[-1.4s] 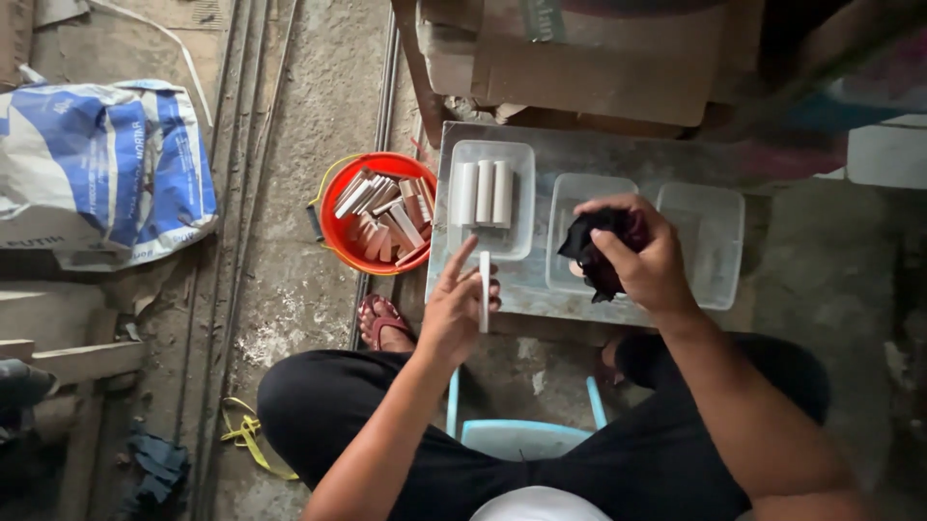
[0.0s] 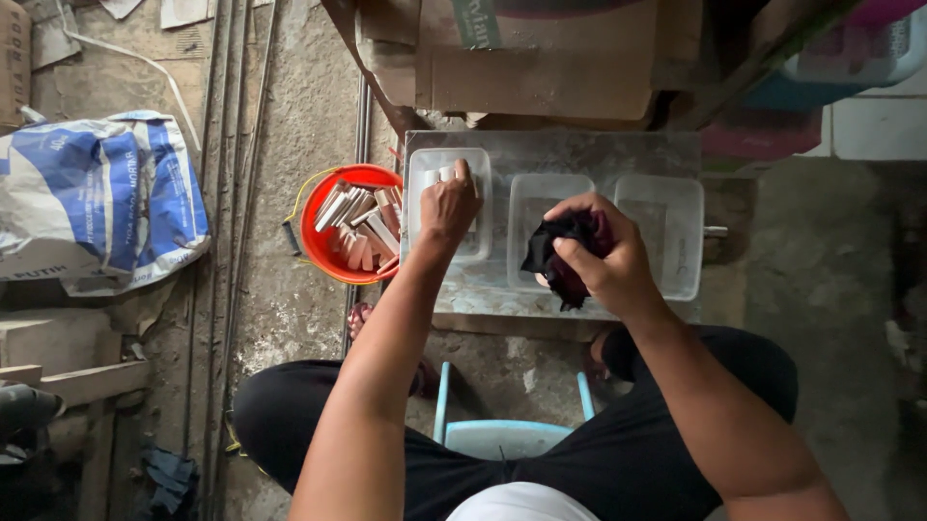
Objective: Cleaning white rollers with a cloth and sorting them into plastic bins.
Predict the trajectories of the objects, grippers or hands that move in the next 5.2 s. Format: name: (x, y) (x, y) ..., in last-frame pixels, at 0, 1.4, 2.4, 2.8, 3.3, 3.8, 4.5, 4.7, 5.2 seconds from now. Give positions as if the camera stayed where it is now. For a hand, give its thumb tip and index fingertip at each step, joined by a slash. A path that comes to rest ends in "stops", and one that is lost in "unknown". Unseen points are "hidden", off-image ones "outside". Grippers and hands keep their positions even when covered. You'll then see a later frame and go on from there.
dark maroon and black cloth: (566, 252) (543, 250) (521, 251) (513, 254) (485, 252) (471, 259) (447, 298) (465, 263) (471, 254)
white roller: hidden hidden (338, 202) (393, 241) (461, 289) (449, 293) (458, 288) (452, 301) (444, 296)
left hand: (469, 188)/(464, 180) (373, 244)/(371, 241) (343, 210)/(343, 202) (397, 233)/(409, 226) (451, 272)/(475, 246) (391, 272)/(468, 252) (405, 273)/(476, 255) (399, 275)/(472, 253) (383, 280)/(465, 257)
right hand: (557, 237)/(550, 212) (531, 235)/(527, 219) (516, 256)/(513, 213) (520, 268)/(524, 201) (496, 275)/(473, 228) (478, 280)/(464, 239) (442, 314)/(435, 282) (459, 279)/(457, 246) (464, 274)/(467, 237)

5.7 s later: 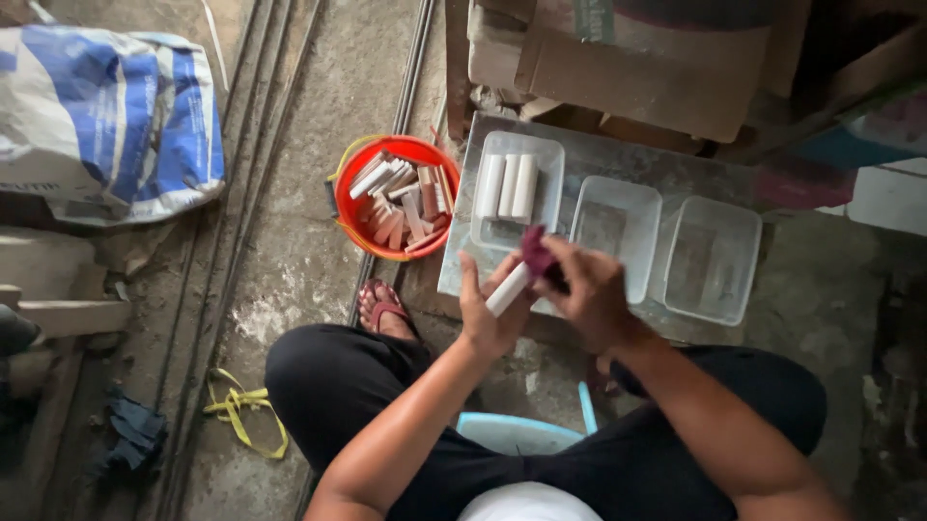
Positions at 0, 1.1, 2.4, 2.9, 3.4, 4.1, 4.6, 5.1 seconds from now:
dark maroon and black cloth: (542, 256) (549, 279) (545, 338) (551, 317) (560, 331) (549, 305) (548, 340) (548, 344)
white roller: (508, 288) (520, 277) (490, 282) (495, 275) (532, 261) (553, 240) (527, 195) (490, 185)
left hand: (461, 259)/(532, 252) (516, 240)/(531, 292) (483, 244)/(493, 228) (505, 263)/(485, 230) (528, 268)/(519, 231) (556, 308)/(549, 262) (539, 353)/(548, 322) (534, 341)/(543, 327)
right hand: (532, 281)/(542, 239) (544, 267)/(550, 241) (529, 328)/(528, 301) (545, 327)/(525, 297) (532, 296)/(534, 288) (543, 268)/(552, 273) (533, 224)/(544, 187) (484, 214)/(493, 175)

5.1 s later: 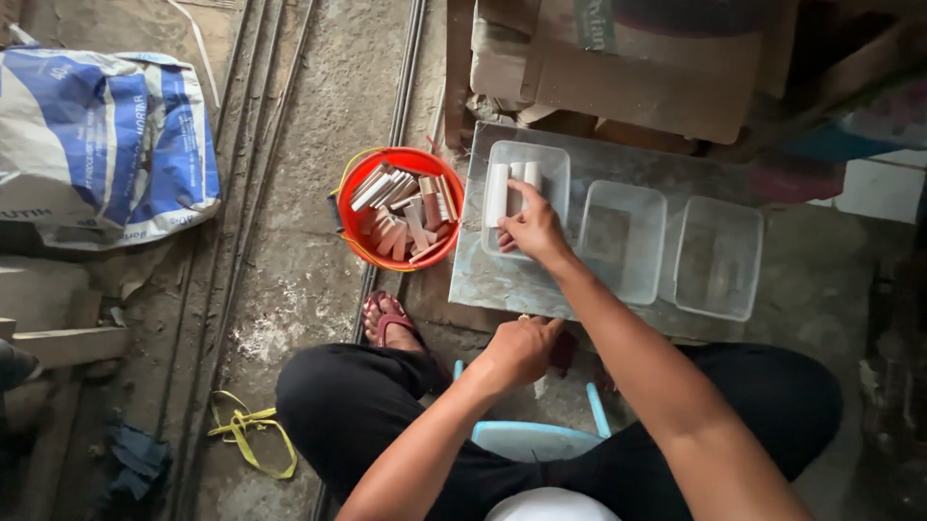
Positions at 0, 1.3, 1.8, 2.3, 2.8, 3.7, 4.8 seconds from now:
dark maroon and black cloth: (561, 349) (555, 344) (546, 364) (543, 364) (557, 351) (590, 284) (593, 292)
white roller: hidden hidden hidden hidden (424, 171) (564, 296) (567, 299)
left hand: (546, 347)/(554, 332) (505, 298)/(506, 300) (436, 228)/(407, 201) (416, 241)/(415, 243) (426, 196)/(419, 197) (553, 302)/(565, 290) (561, 309)/(569, 281)
right hand: (492, 225)/(498, 186) (553, 348)/(536, 319) (551, 367)/(529, 339) (548, 372)/(525, 340) (548, 355)/(548, 319) (582, 294)/(593, 258) (586, 297)/(589, 264)

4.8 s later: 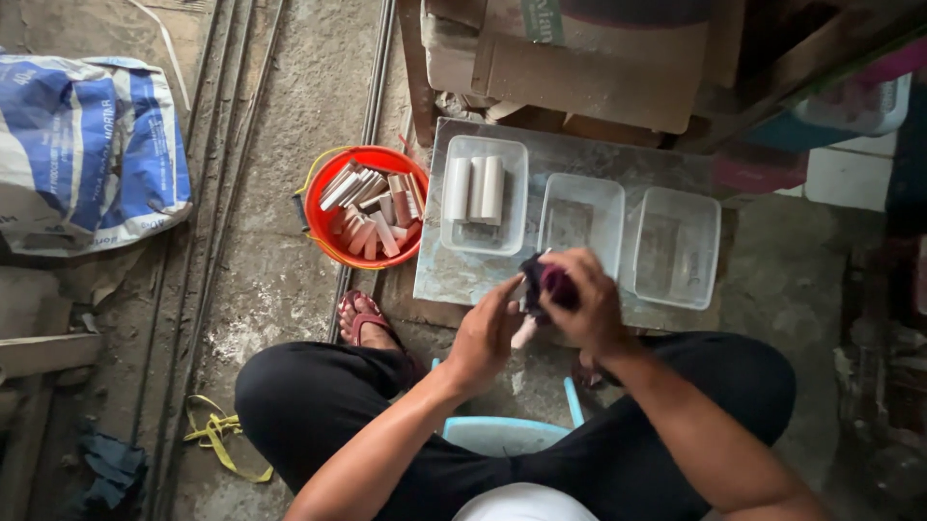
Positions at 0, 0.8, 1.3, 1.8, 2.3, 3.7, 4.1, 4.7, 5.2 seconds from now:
dark maroon and black cloth: (547, 287) (583, 306) (526, 294) (507, 317) (570, 259) (529, 308) (551, 314) (540, 326) (546, 346)
white roller: (520, 294) (525, 284) (517, 268) (508, 267) (498, 284) (474, 246) (517, 266) (524, 249) (478, 189)
left hand: (514, 305)/(522, 276) (517, 300)/(518, 290) (505, 291)/(512, 275) (473, 269)/(510, 256) (495, 282)/(505, 262) (467, 248)/(467, 231) (519, 269)/(513, 250) (537, 330)/(533, 290) (523, 363)/(535, 324)
right hand: (542, 292)/(542, 259) (575, 299)/(606, 271) (519, 310)/(521, 259) (490, 335)/(495, 297) (567, 242)/(589, 212) (528, 297)/(511, 263) (525, 275)/(525, 268) (524, 261)/(530, 258) (483, 200)/(484, 198)

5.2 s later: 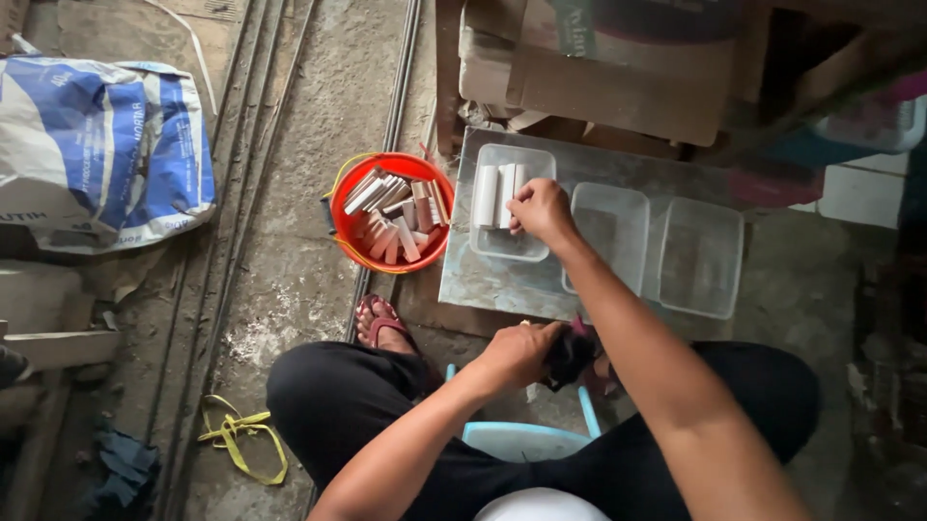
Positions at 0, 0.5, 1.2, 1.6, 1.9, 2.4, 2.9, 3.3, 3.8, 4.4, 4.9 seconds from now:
dark maroon and black cloth: (569, 352) (566, 352) (523, 332) (466, 367) (439, 373) (447, 364) (449, 373) (521, 383) (513, 387) (514, 390) (512, 381)
left hand: (546, 368)/(558, 330) (542, 365)/(556, 332) (511, 344)/(517, 308) (690, 357)/(695, 301) (799, 395)/(843, 451) (701, 348)/(761, 373) (603, 313)/(643, 329) (404, 178)/(404, 177) (365, 203)/(363, 192) (376, 205)/(367, 198) (362, 208)/(358, 195)
right hand: (510, 206)/(511, 204) (506, 203)/(507, 201) (529, 374)/(541, 297) (487, 378)/(473, 344) (448, 348)/(444, 341) (458, 342)/(454, 338) (452, 346)/(453, 346) (547, 388)/(511, 355) (522, 371)/(514, 369) (530, 371)/(518, 374) (532, 364)/(505, 355)

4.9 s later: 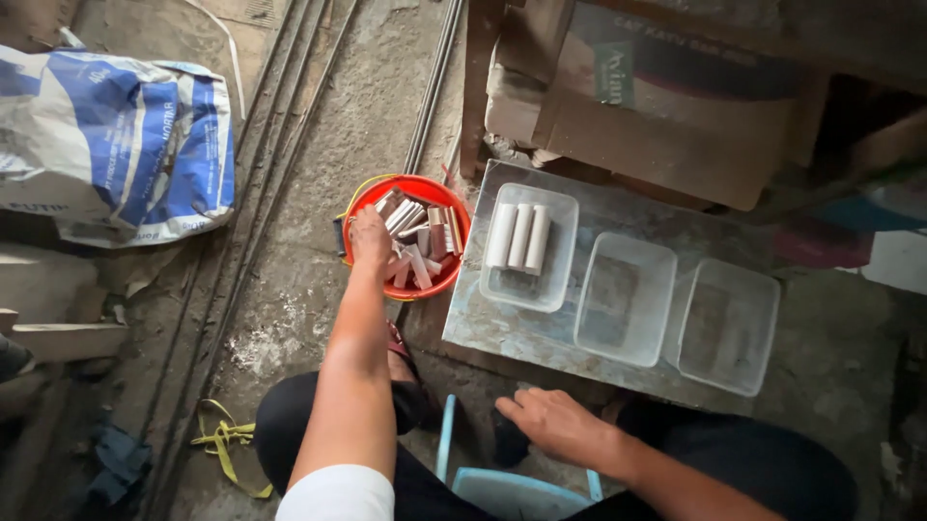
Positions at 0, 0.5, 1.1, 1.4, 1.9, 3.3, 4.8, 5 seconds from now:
dark maroon and black cloth: (508, 436) (552, 363) (569, 316) (539, 352) (575, 318) (557, 330) (524, 372) (571, 315)
small bunch of white rollers: hidden (451, 234) (527, 334) (529, 322) (529, 336) (523, 343) (535, 330) (533, 348)
left hand: (376, 228)/(372, 215) (454, 228)/(453, 222) (524, 307)/(545, 302) (487, 295)/(546, 287) (495, 309)/(548, 316) (485, 305)/(550, 323) (478, 296)/(560, 302) (483, 298)/(552, 316)
right hand: (531, 420)/(504, 406) (549, 389)/(531, 314) (562, 320)/(569, 283) (517, 365)/(529, 326) (563, 313)/(585, 291) (544, 336)/(565, 304) (517, 387)/(519, 356) (559, 326)/(571, 298)

